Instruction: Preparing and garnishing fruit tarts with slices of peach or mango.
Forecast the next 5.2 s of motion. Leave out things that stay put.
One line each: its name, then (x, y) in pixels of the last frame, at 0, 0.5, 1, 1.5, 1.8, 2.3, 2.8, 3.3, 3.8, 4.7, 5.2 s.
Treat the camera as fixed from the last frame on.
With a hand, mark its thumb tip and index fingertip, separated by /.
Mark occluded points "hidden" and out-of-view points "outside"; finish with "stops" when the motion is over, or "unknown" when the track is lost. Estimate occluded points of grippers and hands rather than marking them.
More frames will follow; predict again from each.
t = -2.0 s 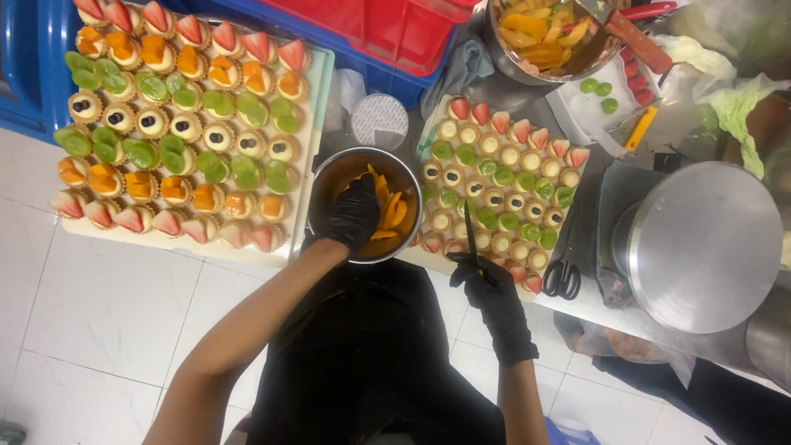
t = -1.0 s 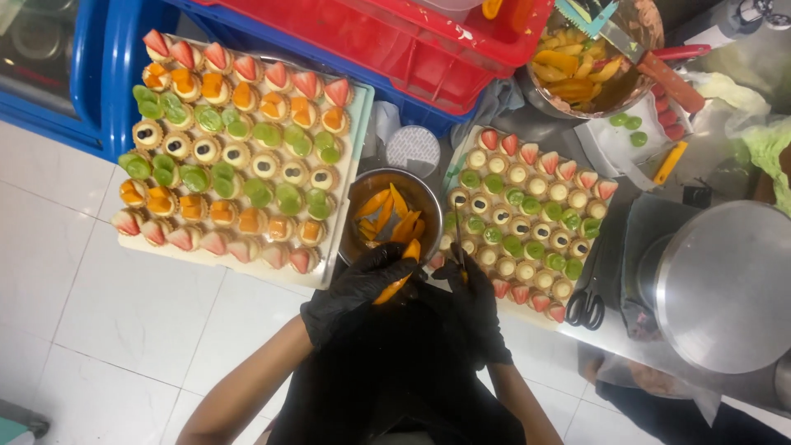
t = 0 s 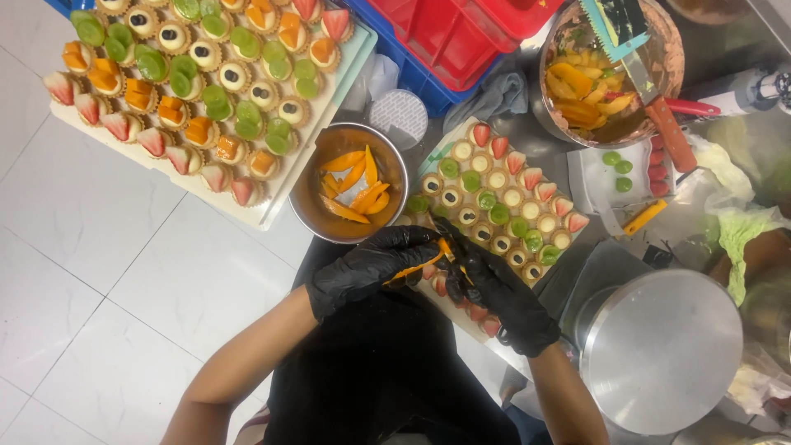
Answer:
small knife with orange handle: (447, 251) (475, 177) (473, 139) (470, 159) (448, 211) (448, 225) (456, 209) (472, 149) (458, 139) (440, 232) (458, 239)
mango slice: (419, 265) (429, 234) (420, 224) (418, 214) (425, 213) (423, 233) (422, 236) (425, 229) (413, 228) (426, 242) (425, 256)
left hand: (430, 252)/(442, 244) (450, 214)/(460, 205) (432, 211)/(442, 206) (424, 206)/(430, 195) (428, 214)/(436, 203) (435, 224)/(447, 220) (440, 219)/(453, 218) (441, 211)/(453, 210) (429, 211)/(441, 208) (431, 239)/(438, 235) (436, 246)/(444, 252)
right hand: (470, 261)/(449, 233) (470, 207)/(472, 186) (471, 154)/(475, 140) (467, 177)/(469, 152) (457, 233)/(446, 194) (462, 232)/(447, 205) (454, 231)/(455, 206) (466, 166)/(476, 157) (462, 156)/(468, 151) (454, 257)/(443, 215) (456, 255)/(456, 228)

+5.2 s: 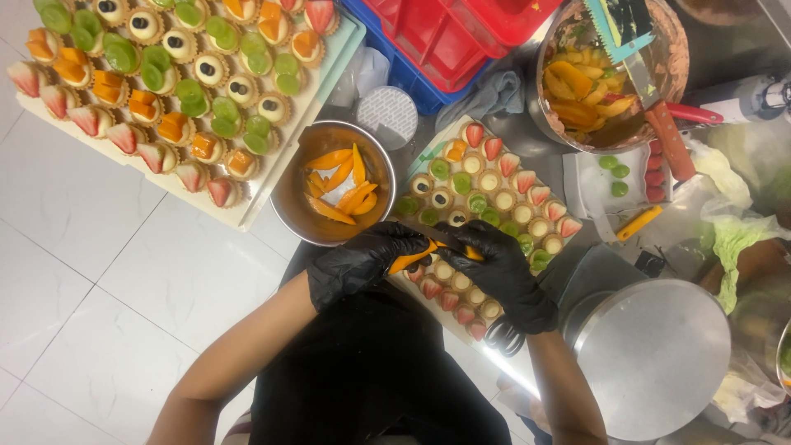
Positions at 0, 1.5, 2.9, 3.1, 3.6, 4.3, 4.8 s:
small knife with orange handle: (445, 240) (441, 228) (488, 152) (482, 145) (471, 166) (435, 241) (456, 240)
mango slice: (412, 257) (428, 219) (427, 244) (423, 243) (418, 230) (429, 236) (434, 261)
left hand: (422, 247)/(431, 252) (423, 228)/(432, 216) (438, 235)/(452, 225) (433, 234)/(447, 223) (421, 222)/(434, 213) (424, 244)/(440, 229) (438, 256)/(450, 248)
right hand: (443, 256)/(443, 229) (452, 247)/(444, 209) (477, 179)/(488, 168) (473, 174)/(486, 165) (468, 192)/(470, 176) (445, 258)/(436, 227) (454, 260)/(457, 244)

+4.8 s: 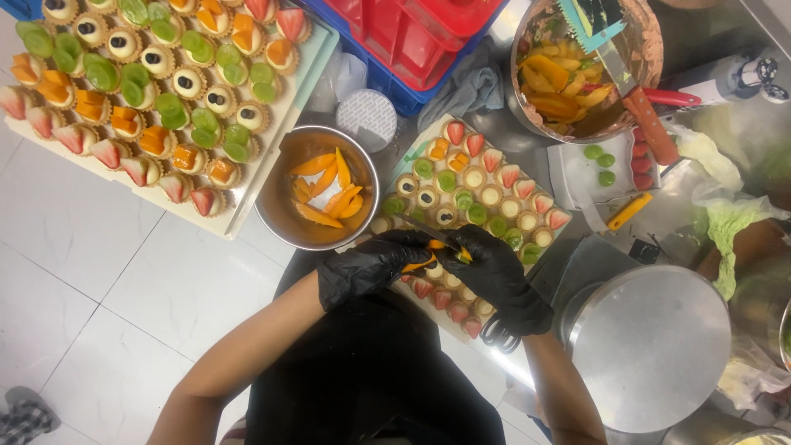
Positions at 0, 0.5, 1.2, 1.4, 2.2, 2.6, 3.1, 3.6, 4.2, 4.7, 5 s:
small knife with orange handle: (442, 239) (481, 156) (440, 228) (440, 233) (451, 235) (477, 217) (482, 163) (461, 231) (454, 250) (466, 247) (482, 255)
mango slice: (420, 261) (429, 246) (423, 217) (424, 221) (431, 248) (442, 245) (439, 236) (442, 220) (447, 236) (451, 246) (461, 260)
left hand: (423, 256)/(436, 247) (423, 247)/(445, 227) (422, 228)/(430, 199) (422, 232)/(432, 204) (422, 253)/(440, 235) (440, 251)/(457, 234) (433, 239)/(451, 220) (428, 229)/(442, 209) (438, 246)/(453, 232) (436, 253)/(454, 233) (450, 263)/(467, 247)
right hand: (442, 259)/(445, 243) (484, 178)/(495, 174) (456, 245)/(451, 207) (446, 257)/(439, 217) (451, 260)/(443, 241) (462, 238)/(469, 221) (478, 185)/(491, 175) (471, 246)/(465, 210) (456, 265)/(453, 227) (479, 271)/(466, 247) (466, 272)/(467, 253)

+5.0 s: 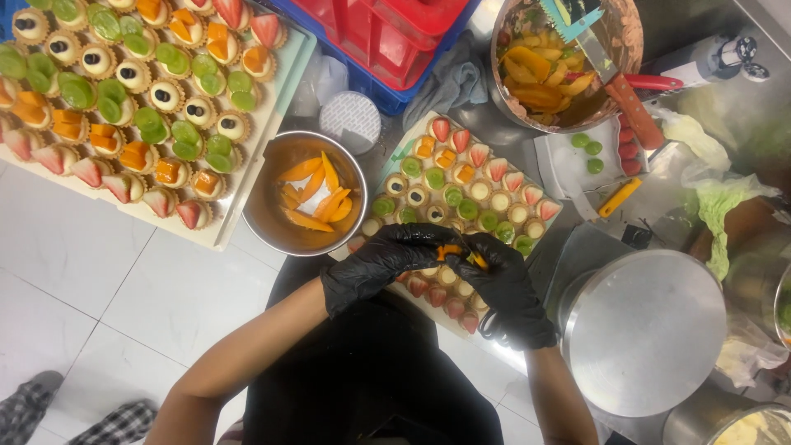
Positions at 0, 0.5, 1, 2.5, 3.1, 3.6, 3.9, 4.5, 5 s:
small knife with orange handle: (467, 246) (521, 209) (511, 194) (507, 186) (506, 190) (509, 188) (531, 220) (426, 228) (395, 259)
mango slice: (446, 252) (486, 244) (486, 214) (487, 180) (482, 183) (478, 185) stops
left hand: (435, 255)/(452, 238) (471, 239)/(483, 222) (471, 228)/(476, 208) (481, 177)/(494, 162) (499, 175)/(496, 175) (488, 181)/(490, 178) (433, 190)/(433, 183) (285, 157)/(290, 160) (317, 197)/(321, 188)
right hand: (452, 264)/(452, 244) (487, 232)/(489, 215) (486, 222)/(481, 208) (495, 191)/(498, 182) (485, 190)/(497, 181) (488, 189)/(502, 179) (513, 218)/(522, 203) (421, 259)/(413, 237) (402, 263)/(387, 242)

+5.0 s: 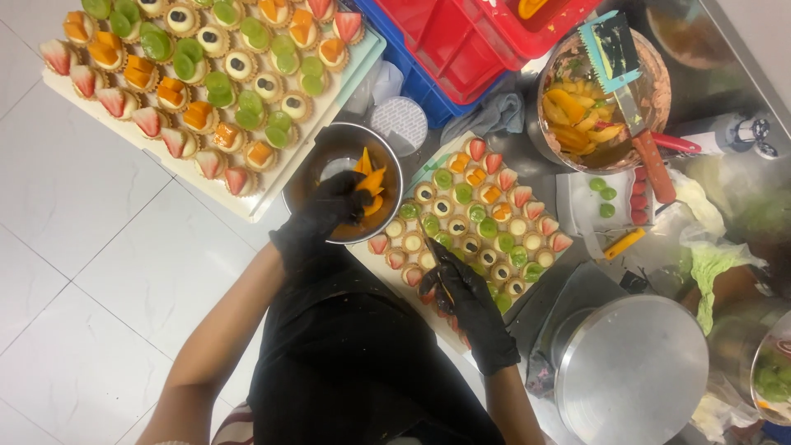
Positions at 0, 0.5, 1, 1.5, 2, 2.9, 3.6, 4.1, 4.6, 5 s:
small knife with orange handle: (436, 266) (377, 222) (357, 220) (351, 211) (352, 218) (452, 287) (513, 295) (500, 296) (497, 282) (480, 280)
mango slice: (370, 183) (375, 210) (340, 227) (335, 215) (332, 225) (425, 287) (485, 281) (468, 281) (464, 271) (472, 262)
left hand: (365, 193)/(368, 185) (360, 220)/(370, 222) (337, 216)/(359, 218) (322, 204)/(347, 198) (330, 212)/(352, 212) (431, 284)/(444, 286) (495, 269)/(508, 274) (480, 266)/(483, 266) (476, 254)/(479, 263) (466, 266)/(483, 253)
right hand: (444, 270)/(429, 248) (399, 249)/(389, 203) (372, 235)/(356, 193) (380, 234)/(362, 196) (368, 229)/(349, 190) (447, 294)/(439, 288) (539, 250)/(536, 237) (527, 239)/(535, 230) (493, 297)/(499, 263) (486, 308)/(489, 266)

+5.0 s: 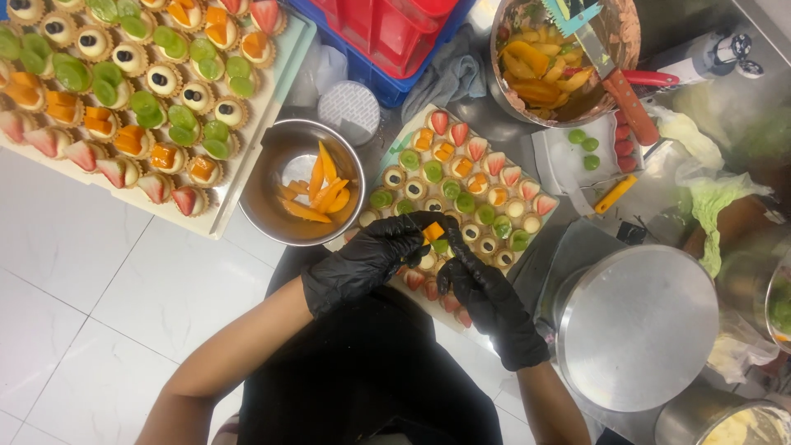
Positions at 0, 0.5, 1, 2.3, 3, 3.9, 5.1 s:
small knife with orange handle: (442, 251) (431, 257) (437, 260) (454, 242) (443, 254) (449, 296) (452, 311)
mango slice: (430, 234) (425, 252) (418, 265) (429, 249) (428, 243) (431, 270) (427, 283)
left hand: (423, 239)/(441, 223) (413, 255)/(422, 260) (419, 248)/(441, 252) (427, 237)/(445, 243) (425, 243)/(447, 228) (438, 258)/(453, 260) (434, 267)/(451, 265)
right hand: (453, 279)/(450, 235) (448, 282)/(442, 235) (445, 275)/(443, 244) (456, 269)/(463, 223) (450, 279)/(440, 239) (450, 288)/(452, 260) (519, 225)/(523, 214)

